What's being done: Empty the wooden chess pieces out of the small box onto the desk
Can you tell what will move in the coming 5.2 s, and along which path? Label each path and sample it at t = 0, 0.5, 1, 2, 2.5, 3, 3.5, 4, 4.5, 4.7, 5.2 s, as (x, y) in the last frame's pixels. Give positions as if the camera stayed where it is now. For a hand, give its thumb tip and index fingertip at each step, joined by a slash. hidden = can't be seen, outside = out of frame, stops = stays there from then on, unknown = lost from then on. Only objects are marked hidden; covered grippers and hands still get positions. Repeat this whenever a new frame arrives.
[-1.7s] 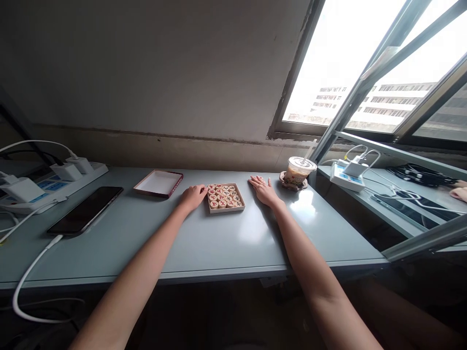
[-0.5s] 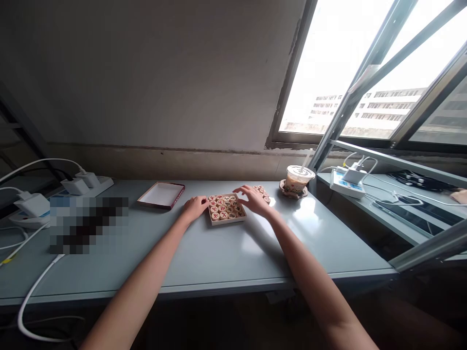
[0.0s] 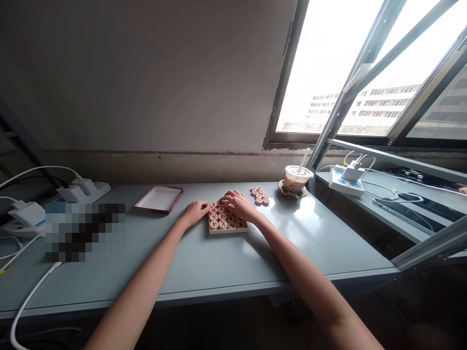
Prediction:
round wooden chess piece: (222, 203) (246, 193) hidden hidden hidden hidden hidden hidden hidden hidden hidden
round wooden chess piece: hidden hidden hidden hidden hidden (222, 225) (222, 225) (244, 204) hidden hidden hidden
round wooden chess piece: hidden hidden hidden hidden hidden hidden hidden hidden (215, 206) (214, 205) (247, 192)
right hand: (223, 206)/(220, 202) (246, 194)/(243, 188) (224, 205)/(223, 205) (232, 210)/(231, 206) (232, 209)/(232, 205) (245, 201)/(238, 193) (227, 227)/(220, 220) (242, 208)/(241, 206) (225, 206)/(219, 197) (218, 206)/(210, 204) (247, 191)/(248, 185)

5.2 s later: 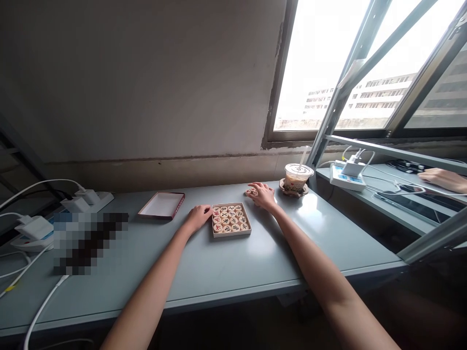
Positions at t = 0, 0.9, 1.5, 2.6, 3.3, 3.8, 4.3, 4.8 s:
round wooden chess piece: (217, 219) (216, 218) (249, 196) hidden hidden hidden hidden hidden
round wooden chess piece: (217, 227) (217, 227) (217, 227) (217, 227) (215, 227) (256, 200) hidden hidden
left hand: (212, 209)/(208, 216) (213, 208)/(207, 216) (214, 210)/(209, 217) (213, 212)/(209, 219) (212, 212)/(207, 219) (212, 209)/(210, 200) (211, 211)/(212, 209) (211, 210)/(212, 209)
right hand: (248, 192)/(248, 185) (219, 214)/(215, 213) (249, 196)/(245, 193) (247, 202)/(243, 196) (218, 231)/(213, 226) (256, 202)/(255, 199) (231, 213)/(227, 208) (231, 212)/(230, 206)

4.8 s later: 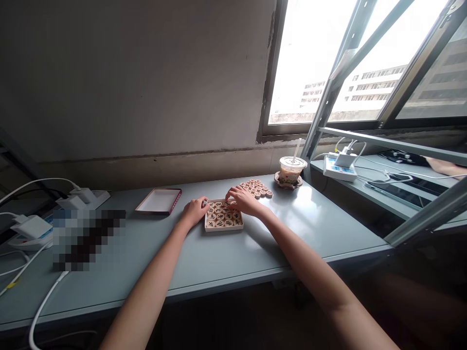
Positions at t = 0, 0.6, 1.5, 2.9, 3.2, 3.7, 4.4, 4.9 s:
round wooden chess piece: (228, 203) (228, 191) hidden hidden hidden hidden hidden hidden
round wooden chess piece: hidden hidden hidden hidden hidden (232, 203) (231, 204) (233, 193)
right hand: (228, 205)/(226, 200) (229, 189)/(231, 187) (229, 206)/(228, 202) (230, 204)/(230, 201) (230, 204)/(226, 201) (228, 203)/(229, 199) (232, 202)/(230, 202) (232, 189)/(233, 194)

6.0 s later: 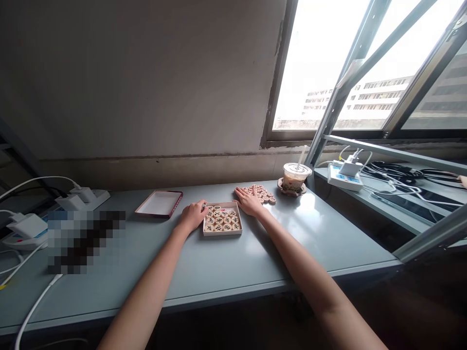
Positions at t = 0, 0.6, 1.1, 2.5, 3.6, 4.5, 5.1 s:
round wooden chess piece: hidden (219, 208) (246, 197) hidden hidden hidden hidden
round wooden chess piece: hidden hidden hidden hidden (229, 219) (236, 198) hidden
right hand: (235, 201)/(233, 192) (223, 210)/(214, 208) (246, 199)/(245, 194) (230, 203)/(230, 198) (227, 218)/(228, 215) (235, 200)/(233, 195) (228, 219)/(229, 222)

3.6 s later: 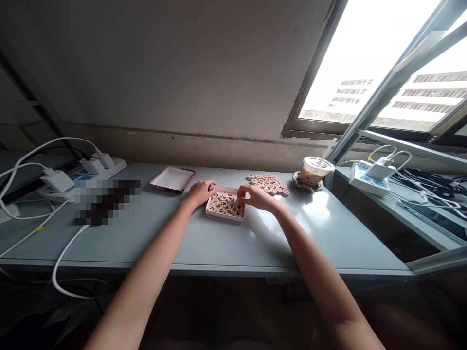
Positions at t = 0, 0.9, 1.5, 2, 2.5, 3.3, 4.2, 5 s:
round wooden chess piece: (239, 203) (248, 184) hidden hidden hidden hidden hidden hidden
round wooden chess piece: hidden hidden (241, 203) (242, 208) (252, 186) hidden hidden hidden
round wooden chess piece: hidden hidden hidden hidden (239, 218) (239, 218) (238, 209) (242, 194)
right hand: (237, 201)/(239, 199) (247, 186)/(245, 180) (239, 203)/(238, 206) (241, 212)/(240, 208) (250, 186)/(249, 181) (248, 183)/(247, 183) (238, 205)/(237, 204) (243, 195)/(241, 191)

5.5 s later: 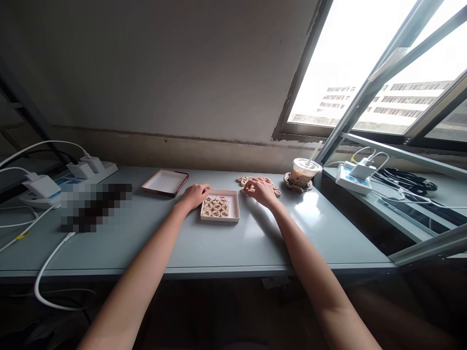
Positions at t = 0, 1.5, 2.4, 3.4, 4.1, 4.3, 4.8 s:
round wooden chess piece: hidden hidden hidden hidden (225, 220) (227, 218) (229, 195)
right hand: (244, 189)/(246, 188) (230, 199)/(224, 194) (229, 181)/(232, 180) (231, 218)/(225, 213) (233, 197)/(228, 193) (232, 222)/(225, 214) (229, 198)/(228, 195)

